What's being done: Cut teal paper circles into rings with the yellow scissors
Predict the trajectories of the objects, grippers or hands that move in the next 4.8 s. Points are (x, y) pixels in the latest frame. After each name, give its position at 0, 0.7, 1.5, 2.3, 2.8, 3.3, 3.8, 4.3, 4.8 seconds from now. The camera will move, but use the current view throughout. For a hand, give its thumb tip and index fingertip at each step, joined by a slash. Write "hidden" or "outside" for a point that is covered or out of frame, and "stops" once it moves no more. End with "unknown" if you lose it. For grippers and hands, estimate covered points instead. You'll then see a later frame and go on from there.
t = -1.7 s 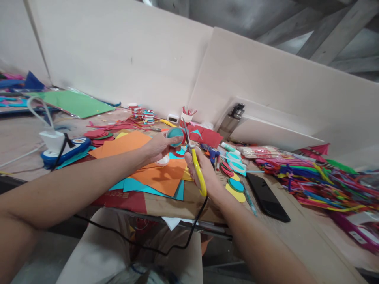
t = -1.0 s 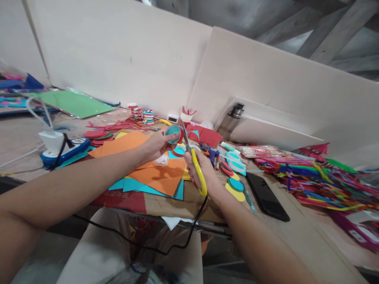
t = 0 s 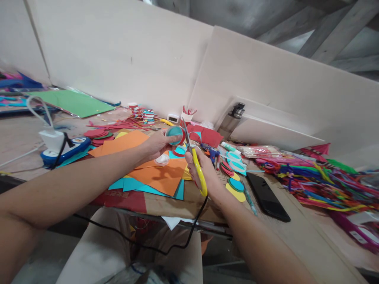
yellow-handled scissors: (194, 159) (194, 159) (193, 159) (193, 160) (193, 160) (193, 159) (193, 159) (201, 155) (205, 154)
teal paper circle on red cap: (175, 135) (175, 135) (173, 135) (173, 136) (172, 136) (171, 135) (172, 133) (179, 141) (181, 150)
left hand: (185, 137)/(180, 137) (185, 137)/(181, 137) (184, 135)/(179, 135) (183, 138)/(177, 137) (181, 137)/(177, 137) (181, 138)/(176, 138) (180, 134)/(177, 134) (184, 143)/(182, 141) (187, 153)/(183, 152)
right hand: (183, 155)/(188, 160) (182, 155)/(187, 158) (182, 155)/(187, 159) (182, 155)/(187, 161) (181, 157)/(188, 162) (183, 156)/(188, 161) (182, 154)/(186, 159) (185, 151)/(191, 147) (191, 147)/(192, 146)

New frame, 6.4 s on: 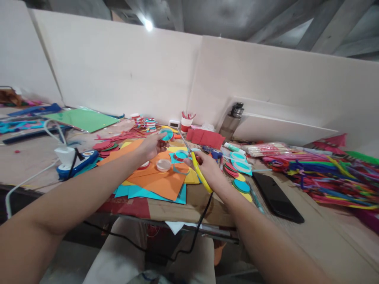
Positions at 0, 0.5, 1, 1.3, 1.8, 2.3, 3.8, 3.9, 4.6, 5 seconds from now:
teal paper circle on red cap: (166, 136) (167, 137) (173, 138) (170, 135) (176, 154) (178, 159) (171, 145) stops
left hand: (169, 133)/(169, 134) (169, 138)/(170, 136) (177, 138)/(177, 136) (173, 135)/(172, 134) (181, 153)/(181, 152) (184, 162)/(184, 163) (179, 146)/(176, 137) (179, 146)/(175, 138) (177, 149)/(176, 143) (173, 143)/(175, 140)
right hand: (183, 160)/(187, 159) (186, 157)/(188, 153) (186, 161)/(189, 156) (189, 161)/(188, 154) (192, 158)/(191, 150) (191, 158)/(192, 150) (183, 163)/(187, 157) (183, 163)/(188, 157) (189, 163)/(188, 157) (191, 163)/(189, 157)

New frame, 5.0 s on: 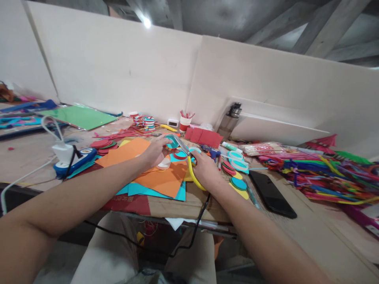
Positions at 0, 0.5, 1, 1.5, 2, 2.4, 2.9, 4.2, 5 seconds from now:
left hand: (173, 141)/(175, 138) (169, 132)/(174, 135) (169, 127)/(175, 136) (165, 123)/(176, 137) (167, 125)/(178, 140) (166, 123)/(176, 141) (164, 123)/(175, 140) (161, 125)/(173, 138) (163, 127)/(173, 145)

